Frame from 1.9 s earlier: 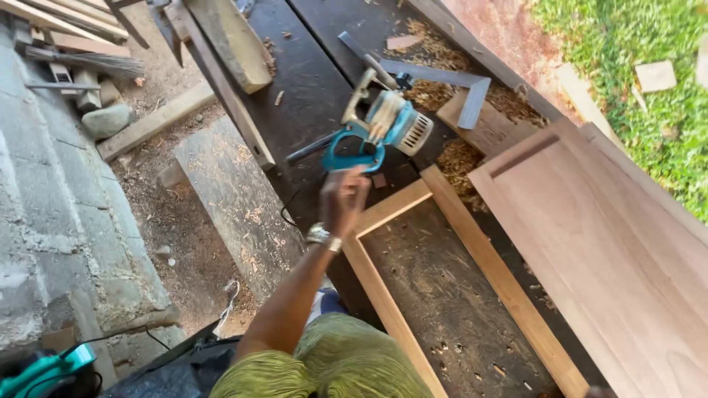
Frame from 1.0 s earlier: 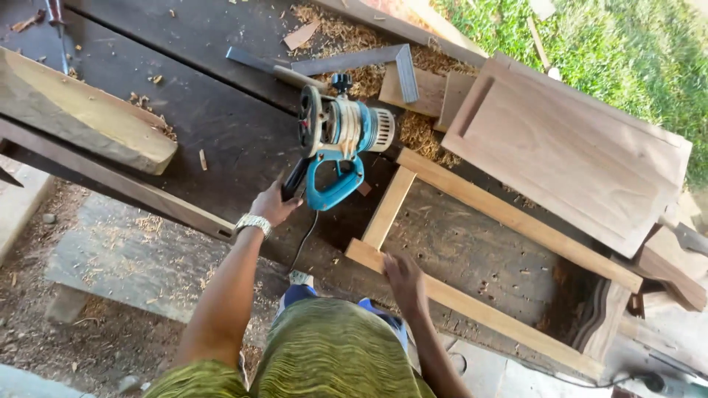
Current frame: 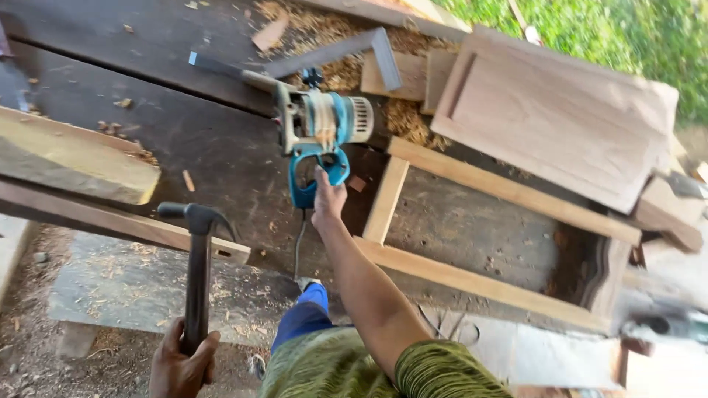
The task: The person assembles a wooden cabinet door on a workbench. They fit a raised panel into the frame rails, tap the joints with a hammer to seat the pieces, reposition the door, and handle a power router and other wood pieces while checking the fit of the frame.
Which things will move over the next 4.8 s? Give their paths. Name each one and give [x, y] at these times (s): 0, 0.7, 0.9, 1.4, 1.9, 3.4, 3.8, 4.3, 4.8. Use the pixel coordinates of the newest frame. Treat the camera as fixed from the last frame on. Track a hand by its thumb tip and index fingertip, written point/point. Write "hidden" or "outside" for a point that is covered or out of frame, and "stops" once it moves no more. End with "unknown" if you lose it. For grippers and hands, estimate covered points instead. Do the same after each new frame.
claw hammer: [199, 269] [465, 246] [446, 240] [432, 238] [431, 236] [602, 293] [602, 297] [568, 280] [548, 262]
blue power router: [321, 130] [299, 145] stops
curved wooden top rail: [605, 279] [605, 279] [605, 279] [605, 279] [605, 279] [575, 275] [573, 275] [583, 264] [580, 250]
short straight wooden rail: [386, 200] [386, 200] [381, 198] [391, 200] [406, 196] [619, 233] stops
left hand: [221, 329]/[209, 332] [386, 226]/[371, 222] [389, 222]/[366, 193] [389, 222]/[368, 195] [393, 221]/[373, 194] [577, 263]/[585, 267] [578, 259]/[584, 264] [582, 241]/[598, 239] [430, 176]/[423, 151]
right hand: [321, 168]/[326, 173] [458, 248]/[453, 250] [443, 248]/[442, 237] [429, 248]/[421, 234] [430, 247]/[421, 229] [604, 299]/[587, 278] [605, 302]/[587, 283] [573, 292]/[565, 280] [564, 259]/[582, 259]

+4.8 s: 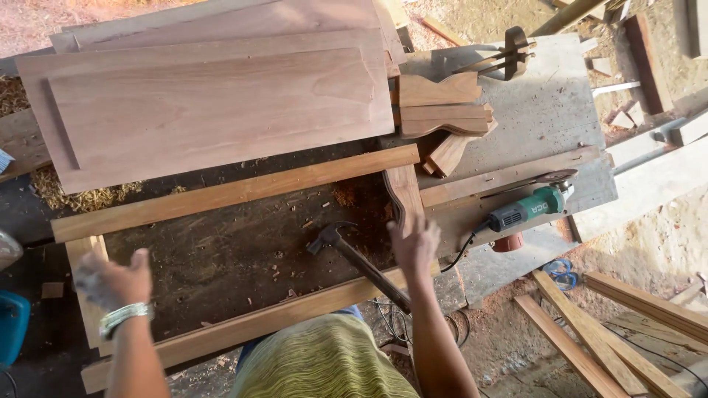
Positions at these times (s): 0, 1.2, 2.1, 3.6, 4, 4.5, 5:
raised wooden door panel: [210, 108] [210, 108] [210, 108] [210, 108] [210, 108] [199, 114] [190, 161]
curved wooden top rail: [405, 201] [410, 189] [425, 223] [486, 174] [456, 107] [427, 127] [421, 169]
long grooved wooden stile: [238, 192] [235, 180] [228, 223] [228, 211] [226, 210] [89, 288] [89, 288]
short straight wooden rail: [91, 290] [79, 287] [55, 327] [57, 243] [57, 253] [45, 283] [45, 283]
left hand: [146, 251]/[99, 241] [88, 274]/[77, 286] [75, 327]/[42, 325] [264, 218]/[269, 197] [274, 218]/[256, 177] [207, 147]/[219, 154] [156, 202]/[162, 203]
right hand: [387, 226]/[412, 210] [399, 193]/[427, 164] [414, 219]/[436, 186] [449, 171]/[450, 161] [444, 114]/[467, 89] [425, 115]/[429, 105] [432, 152]/[427, 144]

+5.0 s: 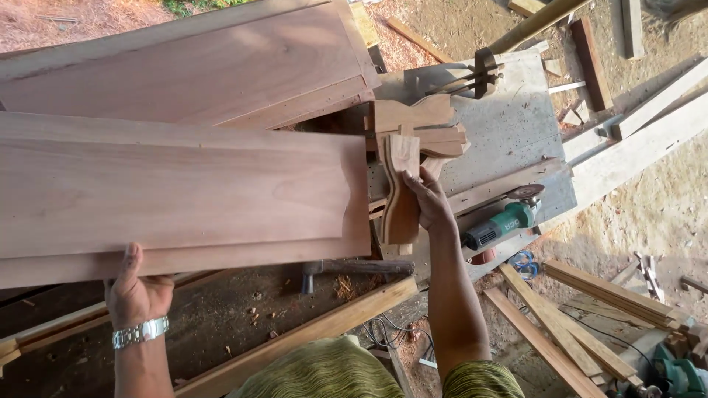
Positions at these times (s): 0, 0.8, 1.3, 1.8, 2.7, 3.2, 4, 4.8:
raised wooden door panel: [166, 199] [170, 224] [167, 229] [169, 227] [164, 229] [168, 232] [176, 214] [184, 226]
curved wooden top rail: [399, 190] [410, 246] [416, 252] [415, 247] [412, 250] [414, 248] [410, 241] [406, 259]
left hand: [132, 247]/[137, 246] [127, 291]/[129, 274] [129, 302]/[127, 284] [120, 312]/[124, 303] [103, 323]/[97, 302] [106, 326]/[100, 309] [126, 302]/[119, 278] [109, 309]/[120, 268]
right hand: [408, 174]/[403, 166] [418, 233]/[415, 213] [424, 240]/[419, 220] [422, 233]/[417, 214] [421, 236]/[415, 215] [422, 233]/[416, 211] [463, 221]/[423, 205] [459, 219]/[406, 213]

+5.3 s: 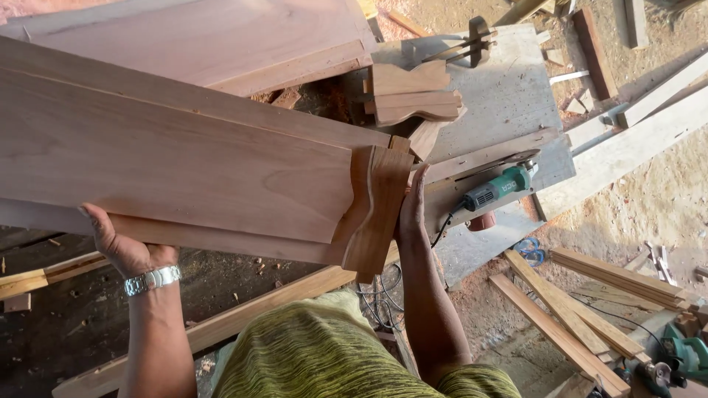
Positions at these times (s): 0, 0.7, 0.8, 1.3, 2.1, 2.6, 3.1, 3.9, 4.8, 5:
claw hammer: hidden [401, 230] [404, 226] [422, 221] [419, 230] [401, 222] [425, 228] [466, 255] [415, 245] [403, 244]
raised wooden door panel: [177, 160] [133, 164] [129, 165] [130, 161] [140, 159] [132, 159] [134, 166] [135, 171] [155, 191] [154, 185]
curved wooden top rail: [378, 210] [358, 209] [356, 210] [352, 189] [357, 191] [353, 182] [347, 209] [338, 211] [347, 231] [348, 226]
left hand: [88, 209]/[108, 187] [57, 214]/[71, 194] [55, 213]/[69, 194] [55, 211]/[70, 195] [66, 218]/[74, 194] [62, 216]/[67, 196] [44, 224]/[56, 199] [34, 255]/[49, 197] [59, 239]/[79, 187] [61, 237]/[79, 189]
right hand: [427, 169]/[381, 171] [360, 236]/[362, 216] [362, 232]/[364, 213] [403, 233]/[412, 236] [400, 241]/[404, 238] [390, 236]/[397, 236] [410, 236]/[416, 241] [436, 272]/[453, 271] [407, 264]/[415, 219] [403, 260]/[412, 226]

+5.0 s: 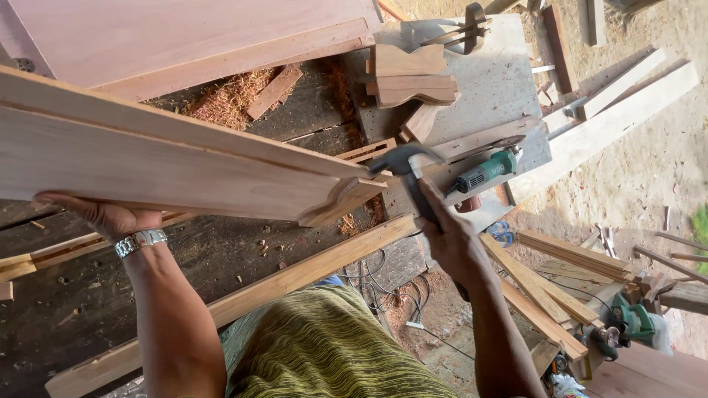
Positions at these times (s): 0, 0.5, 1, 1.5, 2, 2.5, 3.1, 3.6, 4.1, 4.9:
claw hammer: [424, 202] [426, 202] [416, 203] [418, 201] [429, 210] [427, 209] [427, 208] [446, 204] [438, 202] [408, 191]
raised wooden door panel: [144, 157] [141, 160] [128, 155] [125, 143] [140, 145] [142, 152] [140, 137] [136, 129] [129, 94] [106, 112]
curved wooden top rail: [346, 200] [345, 204] [347, 201] [350, 200] [353, 206] [351, 210] [353, 204] [351, 199] [359, 142] [341, 141]
left hand: [45, 210]/[56, 160] [44, 211]/[56, 160] [43, 209]/[56, 163] [53, 203]/[73, 167] [55, 204]/[73, 158] [59, 206]/[76, 158] [56, 203]/[76, 157] [50, 198]/[62, 155] [16, 162]/[45, 142] [12, 176]/[24, 174]
right hand: [422, 218]/[434, 184] [420, 222]/[427, 179] [415, 222]/[423, 180] [416, 216]/[426, 178] [424, 226]/[435, 187] [419, 226]/[426, 187] [421, 223]/[430, 186] [435, 213]/[451, 179] [419, 215]/[428, 196] [392, 204]/[406, 172]

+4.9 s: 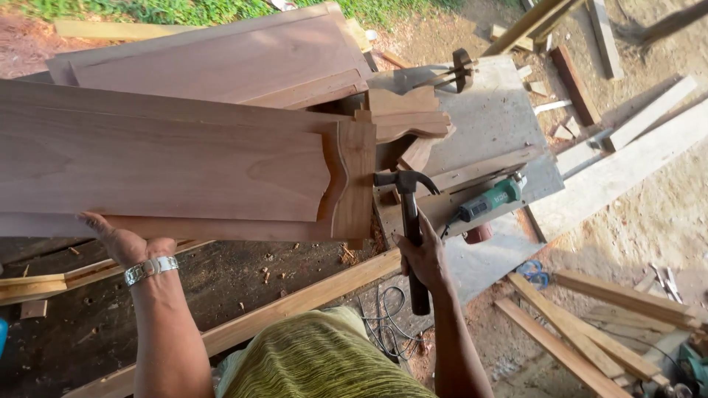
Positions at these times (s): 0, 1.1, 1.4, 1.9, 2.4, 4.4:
claw hammer: [412, 224] [427, 198] [405, 203] [418, 199] [403, 208] hidden
raised wooden door panel: [155, 166] [153, 192] [155, 207] [157, 202] [155, 206] [229, 161]
curved wooden top rail: [354, 180] [347, 205] [348, 215] [350, 212] [348, 212] [409, 233]
left hand: [79, 219]/[90, 218] [85, 248]/[105, 208] [91, 256]/[107, 213] [94, 255]/[96, 234] [88, 258]/[100, 219] [147, 237]/[185, 207]
right hand: [396, 237]/[410, 206] [420, 217]/[440, 176] [401, 219]/[407, 176] [410, 218]/[419, 179] [400, 223]/[405, 182] unknown

